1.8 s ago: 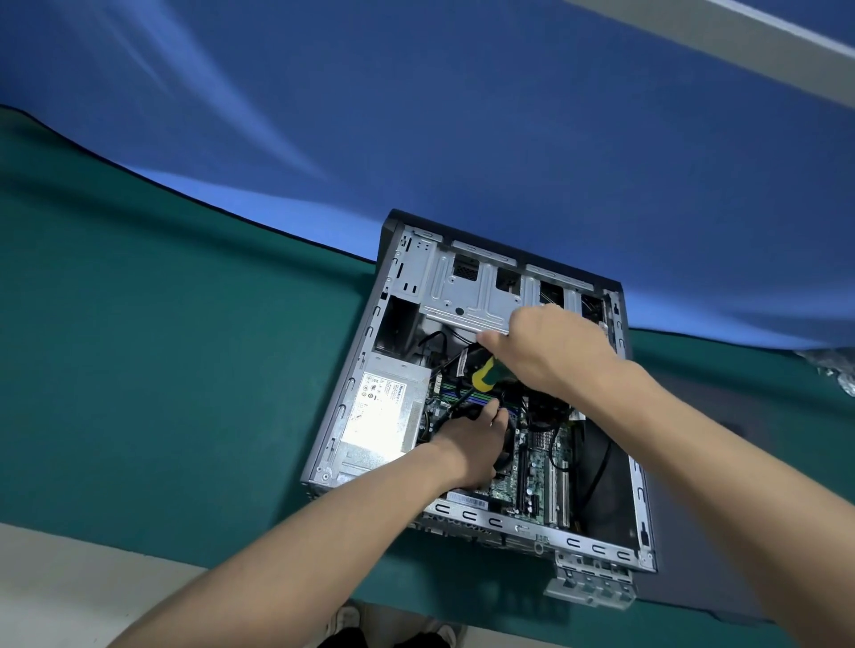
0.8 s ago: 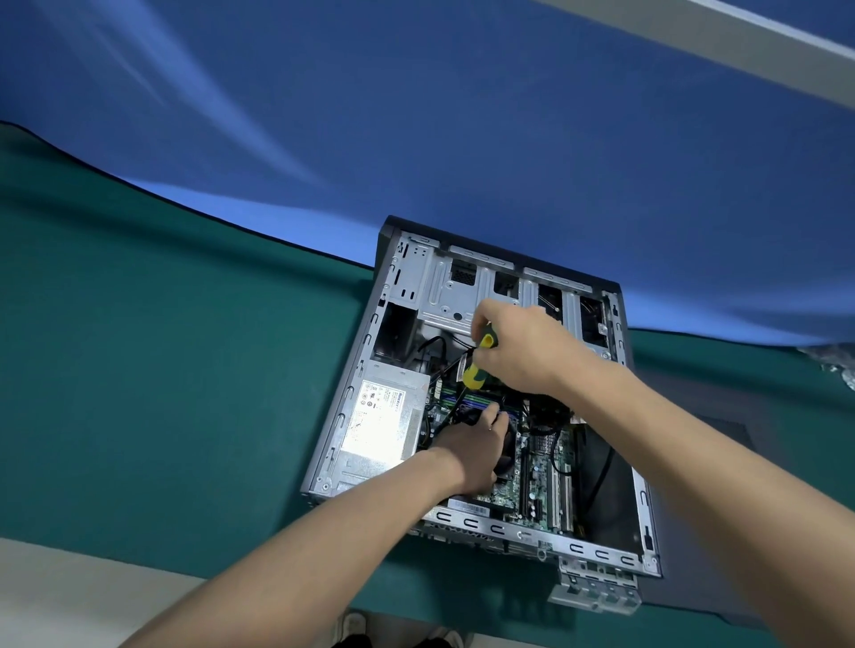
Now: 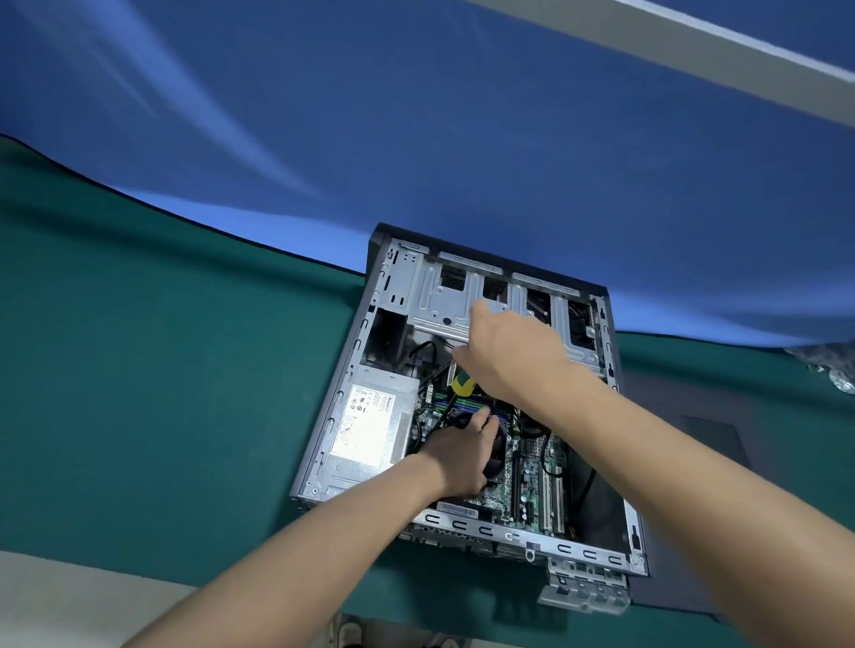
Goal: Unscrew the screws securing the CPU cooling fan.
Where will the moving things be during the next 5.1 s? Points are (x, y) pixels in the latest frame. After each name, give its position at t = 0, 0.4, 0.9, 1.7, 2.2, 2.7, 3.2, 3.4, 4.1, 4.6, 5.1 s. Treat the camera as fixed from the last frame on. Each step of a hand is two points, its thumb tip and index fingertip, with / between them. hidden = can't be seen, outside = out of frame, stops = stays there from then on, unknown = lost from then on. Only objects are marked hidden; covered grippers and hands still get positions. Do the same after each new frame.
green and yellow screwdriver: (462, 385) (462, 388) (468, 381) (477, 387) (474, 380) (466, 379) (477, 379) (476, 379) (587, 373) (515, 422) (496, 421)
left hand: (477, 472)/(494, 413) (478, 474)/(494, 413) (480, 473)/(493, 409) (478, 471)/(494, 412) (477, 469)/(494, 409) (480, 471)/(493, 409) (478, 472)/(493, 410) (478, 472)/(494, 409) (487, 425)/(478, 407) (474, 437)/(474, 417) (467, 427)/(477, 417)
right hand: (455, 340)/(479, 328) (462, 347)/(474, 338) (472, 337)/(488, 325) (480, 340)/(511, 358) (466, 345)/(500, 337) (469, 346)/(484, 333) (475, 330)/(508, 327) (477, 346)/(488, 332) (627, 342)/(643, 342) (530, 392)/(550, 394) (505, 394)/(523, 391)

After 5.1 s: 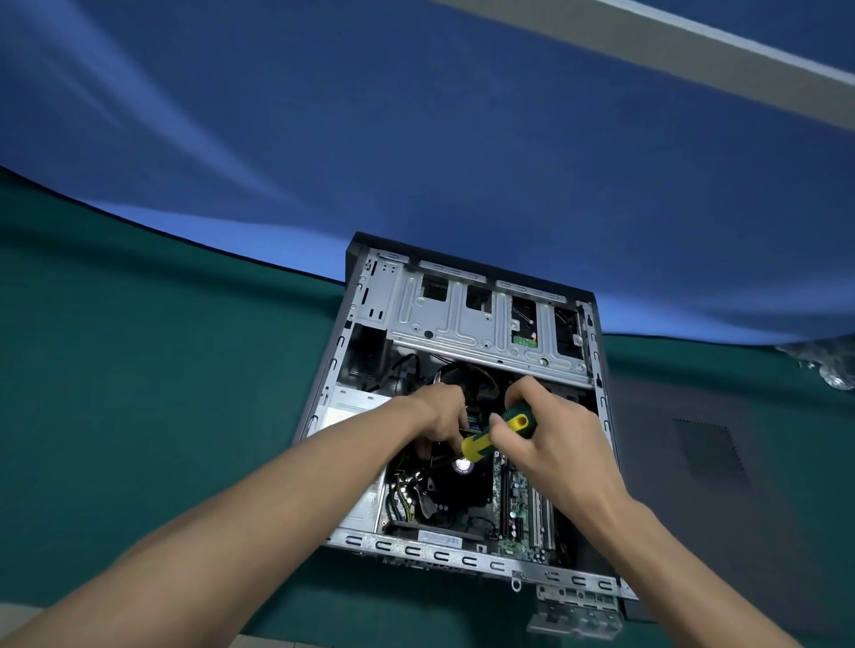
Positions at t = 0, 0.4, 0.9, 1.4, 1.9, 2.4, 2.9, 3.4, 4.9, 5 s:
green and yellow screwdriver: (478, 445) (471, 444) (473, 446) (459, 450) (457, 459) (457, 460) (464, 470) (458, 467) (463, 465) (466, 467)
right hand: (487, 416)/(506, 412) (475, 417)/(499, 411) (478, 421)/(503, 416) (457, 421)/(481, 418) (453, 426)/(490, 420) (454, 446)/(480, 429) (468, 441)/(491, 439) (455, 444)/(483, 432) (469, 456)/(482, 437) (466, 444)/(495, 439)

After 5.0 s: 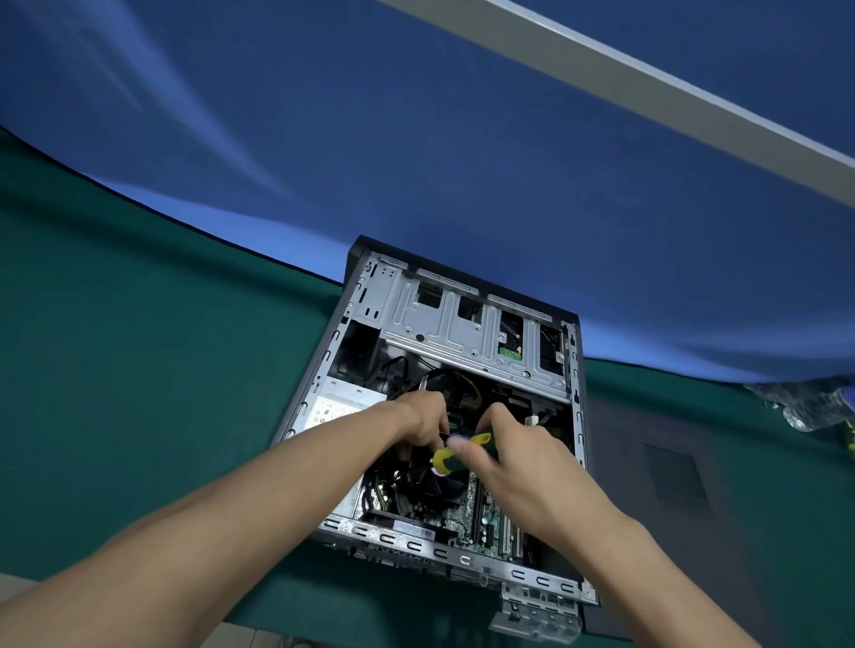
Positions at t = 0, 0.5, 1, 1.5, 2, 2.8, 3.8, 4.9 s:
right hand: (448, 437)/(475, 436) (449, 448)/(462, 429) (458, 412)/(478, 453) (454, 418)/(484, 430) (439, 446)/(452, 422) (459, 417)/(490, 423) (462, 429)/(477, 426) (435, 427)/(456, 425)

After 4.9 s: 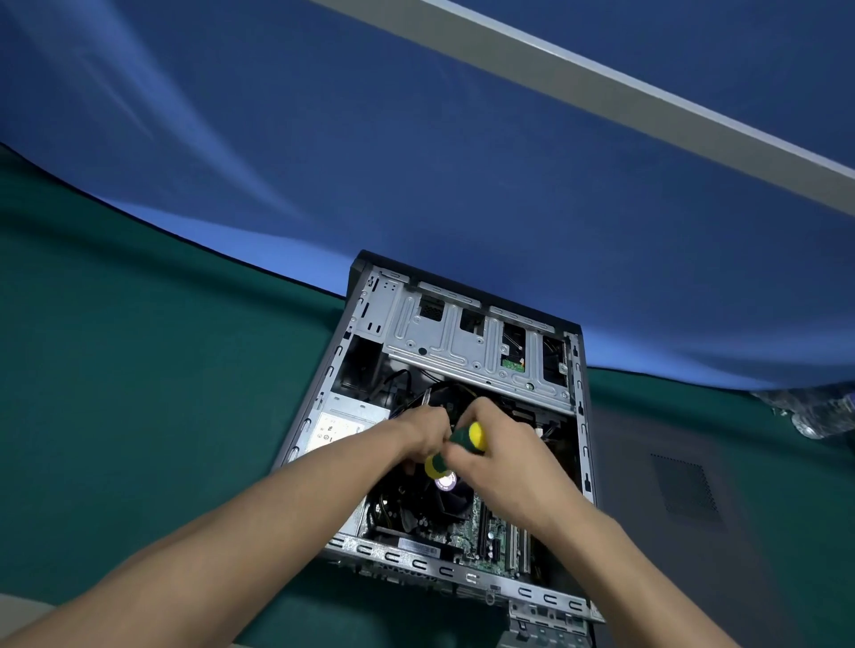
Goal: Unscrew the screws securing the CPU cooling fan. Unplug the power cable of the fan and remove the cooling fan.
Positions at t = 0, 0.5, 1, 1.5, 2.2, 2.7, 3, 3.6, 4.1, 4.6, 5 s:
green and yellow screwdriver: (440, 464) (459, 477) (549, 407) (472, 364) (469, 350) stops
black CPU cooling fan with heatsink: (444, 486) (444, 486) (444, 486) (444, 486) (444, 486) (444, 486) (444, 486) (444, 486) (436, 485) (537, 440) (664, 449)
left hand: (433, 452)/(434, 451) (444, 470)/(446, 454) (447, 452)/(443, 440) (408, 425)/(403, 432) (399, 418)/(397, 427) (397, 419)/(385, 421) (390, 429)/(383, 431) (420, 432)/(409, 433) (441, 444)/(436, 448) (517, 357)/(511, 379) (631, 375)/(617, 407)
right hand: (438, 443)/(459, 441) (473, 486)/(473, 463) (598, 387)/(602, 406) (509, 375)/(518, 366) (499, 379)/(501, 372) (452, 436)/(446, 434) (448, 435)/(443, 434) (447, 438)/(446, 435) (428, 509)/(437, 434) (543, 464)/(551, 412) (684, 476)/(694, 418)

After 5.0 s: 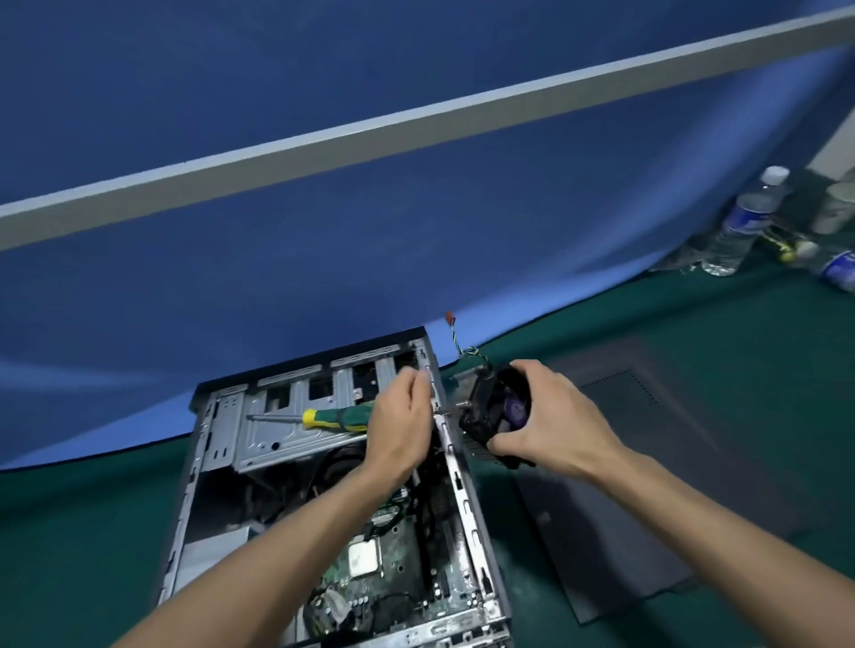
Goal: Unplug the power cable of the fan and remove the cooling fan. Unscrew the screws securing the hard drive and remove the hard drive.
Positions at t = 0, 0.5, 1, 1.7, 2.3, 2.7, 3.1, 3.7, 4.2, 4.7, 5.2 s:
green and yellow screwdriver: (318, 418) (318, 418) (318, 418) (318, 418) (357, 409) (354, 357) (344, 360) (348, 373) (346, 369) (338, 368) (319, 370)
black CPU cooling fan with heatsink: (497, 410) (516, 420) (504, 403) (519, 404) stops
left hand: (421, 369)/(426, 404) (460, 403)/(449, 415) (461, 402)/(453, 410) (427, 397)/(431, 388) (347, 412)/(355, 390) (360, 360)/(349, 331) (336, 418)/(341, 402) (327, 424)/(351, 403) (329, 420)/(356, 407) (332, 419)/(354, 407) (334, 425)/(356, 412)
right hand: (494, 438)/(500, 369) (520, 437)/(516, 385) (512, 409)/(495, 361) (458, 391)/(450, 376) (388, 394)/(388, 391) (342, 321)/(372, 353) (332, 298)/(366, 312) (340, 322)/(373, 333) (340, 317)/(374, 330) (311, 311)/(350, 321) (292, 319)/(319, 320)

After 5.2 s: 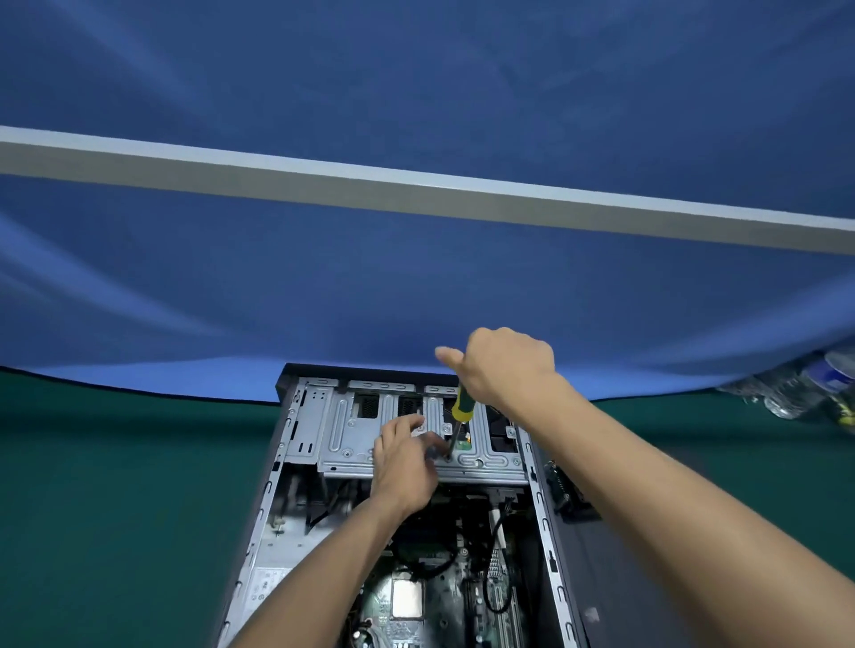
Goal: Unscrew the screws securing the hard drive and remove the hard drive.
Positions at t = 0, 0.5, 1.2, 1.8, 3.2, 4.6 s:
green and yellow screwdriver: (462, 410) (458, 412) (463, 421) (465, 424) (473, 419) (496, 439)
left hand: (423, 456)/(448, 450) (448, 455)/(452, 445) (449, 455)/(451, 447) (452, 460)/(452, 450) (457, 458)/(455, 449) (455, 448)/(454, 444)
right hand: (453, 352)/(476, 361) (466, 384)/(476, 367) (458, 370)/(483, 383) (465, 383)/(471, 384) (479, 383)/(482, 367) (514, 440)/(522, 429)

